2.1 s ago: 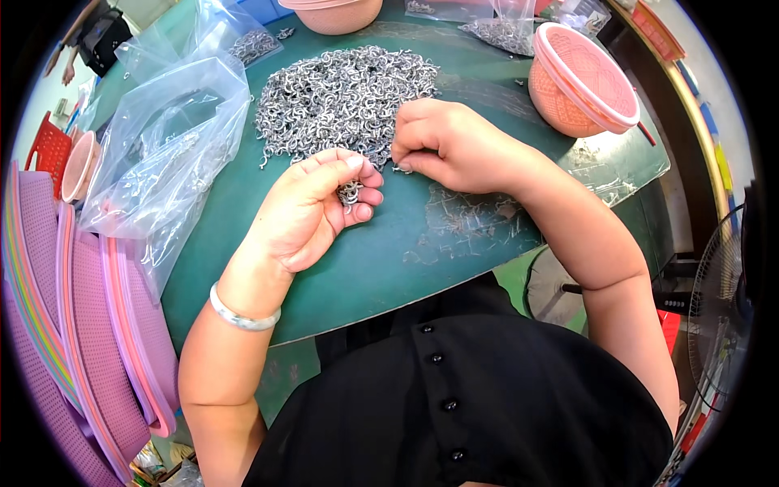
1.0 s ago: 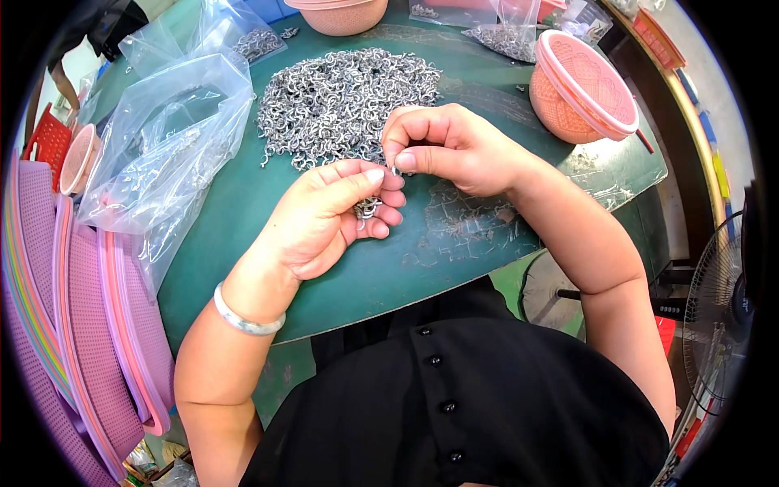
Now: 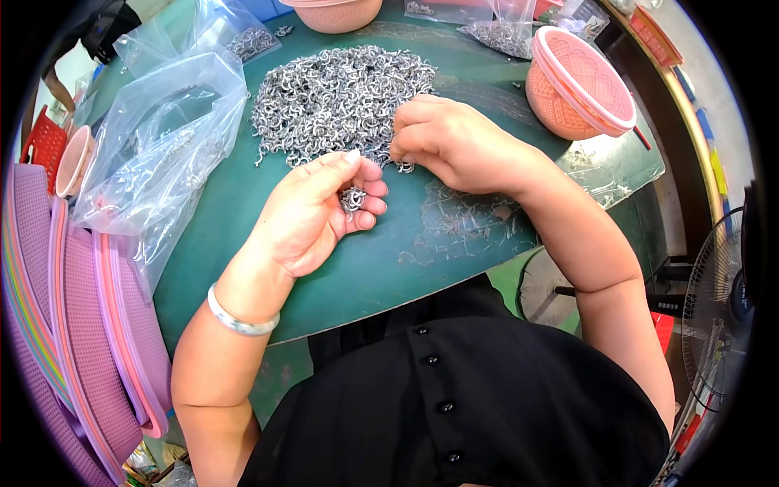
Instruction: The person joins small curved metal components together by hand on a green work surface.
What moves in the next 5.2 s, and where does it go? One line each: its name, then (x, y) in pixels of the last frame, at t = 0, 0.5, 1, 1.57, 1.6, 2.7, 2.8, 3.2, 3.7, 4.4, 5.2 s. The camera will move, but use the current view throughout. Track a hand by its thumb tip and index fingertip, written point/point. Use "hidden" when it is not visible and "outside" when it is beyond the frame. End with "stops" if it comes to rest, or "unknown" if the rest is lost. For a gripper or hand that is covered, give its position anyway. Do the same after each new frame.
bunch of small curved metal pieces: (352, 198) (353, 200) (355, 202) (359, 209) (359, 209) (352, 205) (343, 198) (331, 191) (329, 196) (342, 202) (346, 203)
small curved metal piece: (405, 167) (404, 167) (401, 161) (388, 172) (388, 171) (381, 166) hidden hidden hidden hidden hidden
small curved metal piece: hidden hidden hidden hidden hidden hidden hidden hidden (387, 183) (386, 174) (380, 163)
right hand: (411, 159)/(407, 152) (417, 167)/(419, 160) (412, 161)/(412, 154) (403, 165)/(404, 158) (404, 162)/(404, 156) (394, 167)/(383, 157) (396, 155)/(389, 146) (399, 178)/(399, 171) (405, 183)/(406, 175) (400, 173)/(395, 164) (391, 162)/(390, 159)

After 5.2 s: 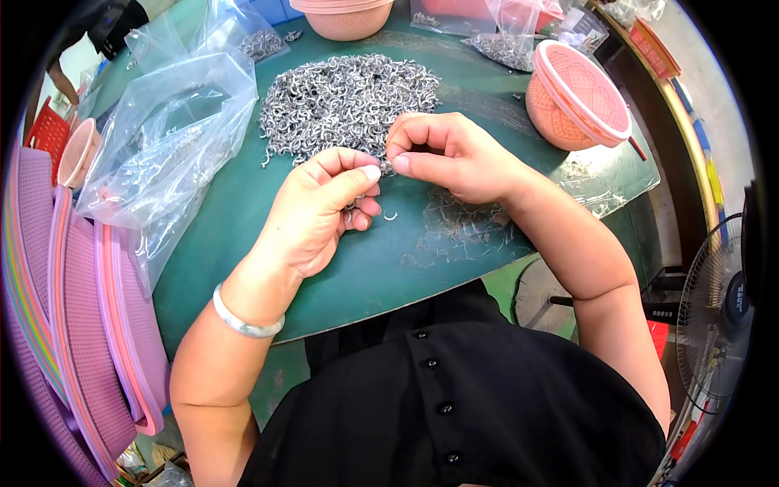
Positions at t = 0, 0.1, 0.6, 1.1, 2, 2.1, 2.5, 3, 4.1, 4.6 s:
bunch of small curved metal pieces: (352, 206) (353, 209) (353, 211) (339, 194) (361, 206) (363, 204) (347, 185) (343, 189) (350, 199) (366, 208)
small curved metal piece: (391, 218) (391, 218) (391, 218) (388, 213) (379, 171) (380, 171) hidden hidden hidden hidden
left hand: (373, 166)/(373, 166) (381, 171)/(376, 165) (380, 165)/(375, 165) (352, 164)/(350, 163) (374, 172)/(379, 170) (372, 171)/(379, 169) (346, 160)/(356, 160) (348, 164)/(356, 156) (361, 164)/(371, 167) (378, 172)/(398, 182)
right hand: (396, 167)/(395, 164) (395, 165)/(394, 165) (391, 163)/(390, 165) (399, 213)/(400, 206) (411, 170)/(409, 162) (418, 181)/(412, 174) (411, 188)/(410, 178) (403, 188)/(412, 178) (401, 168)/(402, 161) (400, 167)/(397, 165)

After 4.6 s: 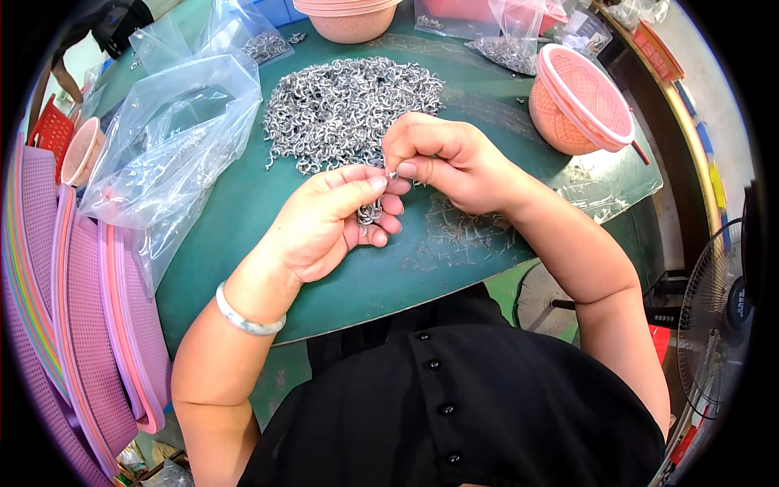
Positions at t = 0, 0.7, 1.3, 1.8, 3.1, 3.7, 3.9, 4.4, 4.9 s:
bunch of small curved metal pieces: (369, 212) (362, 212) (359, 208) (363, 203) (348, 209) (354, 214) (356, 215) (346, 199) (362, 200)
small curved metal piece: hidden hidden hidden hidden (400, 189) (391, 187) (378, 176) hidden hidden
left hand: (381, 176)/(400, 186) (381, 177)/(388, 186) (375, 173)/(382, 181) (364, 158)/(388, 177) (372, 171)/(374, 175) (384, 185)/(390, 192) (374, 177)/(385, 184) (352, 171)/(367, 169) (360, 154)/(384, 167)
right hand: (403, 171)/(400, 169) (397, 169)/(394, 170) (397, 172)/(390, 165) (396, 166)/(388, 165) (414, 184)/(413, 177) (402, 179)/(400, 171) (406, 191)/(407, 185) (409, 190)/(412, 183) (397, 182)/(398, 176)

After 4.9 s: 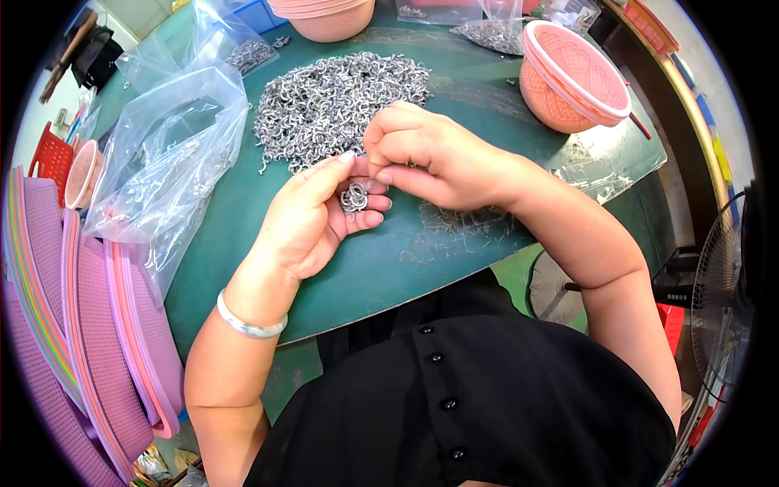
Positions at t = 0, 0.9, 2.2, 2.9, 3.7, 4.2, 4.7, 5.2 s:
bunch of small curved metal pieces: (354, 197) (348, 209) (353, 224) (364, 220) hidden hidden hidden hidden
small curved metal piece: hidden hidden (406, 178) (388, 179) (388, 185) (384, 178) (377, 167) (369, 172)
left hand: (347, 152)/(373, 162) (362, 172)/(375, 178) (378, 180)/(381, 179) (382, 184)/(389, 182) (381, 186)/(390, 183) (379, 183)/(387, 180) (372, 172)/(380, 158) (364, 171)/(374, 161)
right hand: (386, 176)/(386, 170) (433, 164)/(431, 156) (422, 173)/(423, 163) (407, 183)/(405, 170) (404, 186)/(393, 173) (406, 182)/(401, 167) (396, 176)/(396, 164) (402, 182)/(402, 169)

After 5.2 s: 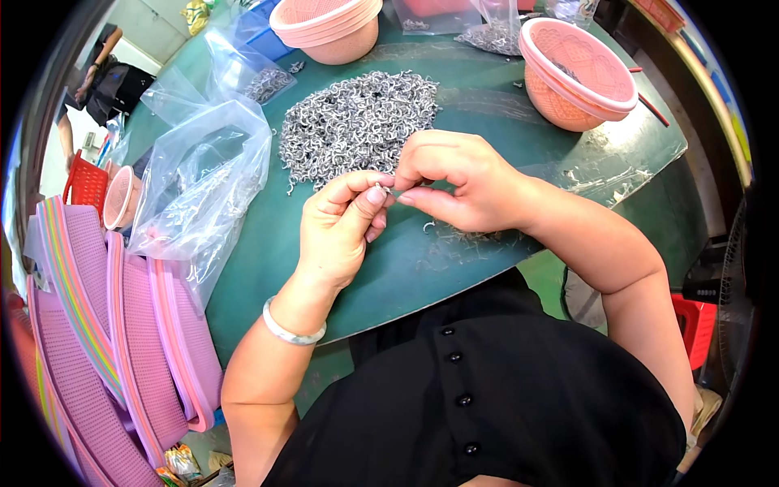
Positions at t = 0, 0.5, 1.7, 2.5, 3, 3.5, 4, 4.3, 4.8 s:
small curved metal piece: (428, 225) hidden hidden (408, 179) (414, 183) (417, 176) (414, 172) (412, 171) (405, 177)
right hand: (412, 197)/(410, 185) (438, 234)/(435, 224) (419, 183)/(417, 181) (417, 180)/(410, 177) (417, 177)/(407, 174) (414, 170)/(405, 171) (411, 166)/(405, 171) (410, 168)/(404, 175) (412, 175)/(405, 172)

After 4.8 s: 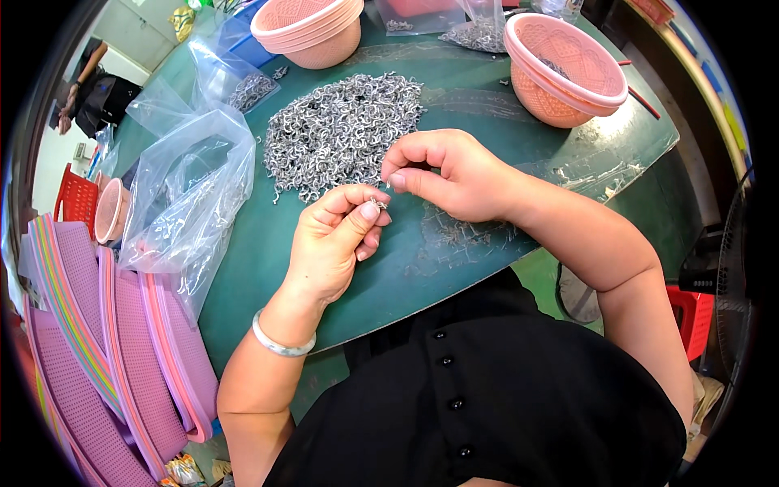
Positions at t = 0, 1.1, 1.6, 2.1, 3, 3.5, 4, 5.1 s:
bunch of small curved metal pieces: hidden (371, 226) (330, 217) (176, 166) hidden hidden hidden hidden
left hand: (374, 204)/(381, 197) (367, 191)/(390, 199) (316, 179)/(346, 184) (177, 151)/(181, 140) (358, 214)/(358, 201) (370, 219)/(361, 214) (366, 214)/(363, 209) (358, 207)/(360, 204)
right hand: (396, 181)/(389, 177) (485, 258)/(486, 251) (398, 155)/(384, 144) (379, 201)/(354, 198) (394, 218)/(388, 209) (374, 182)/(372, 183) (404, 204)/(397, 197) (376, 192)/(375, 189)

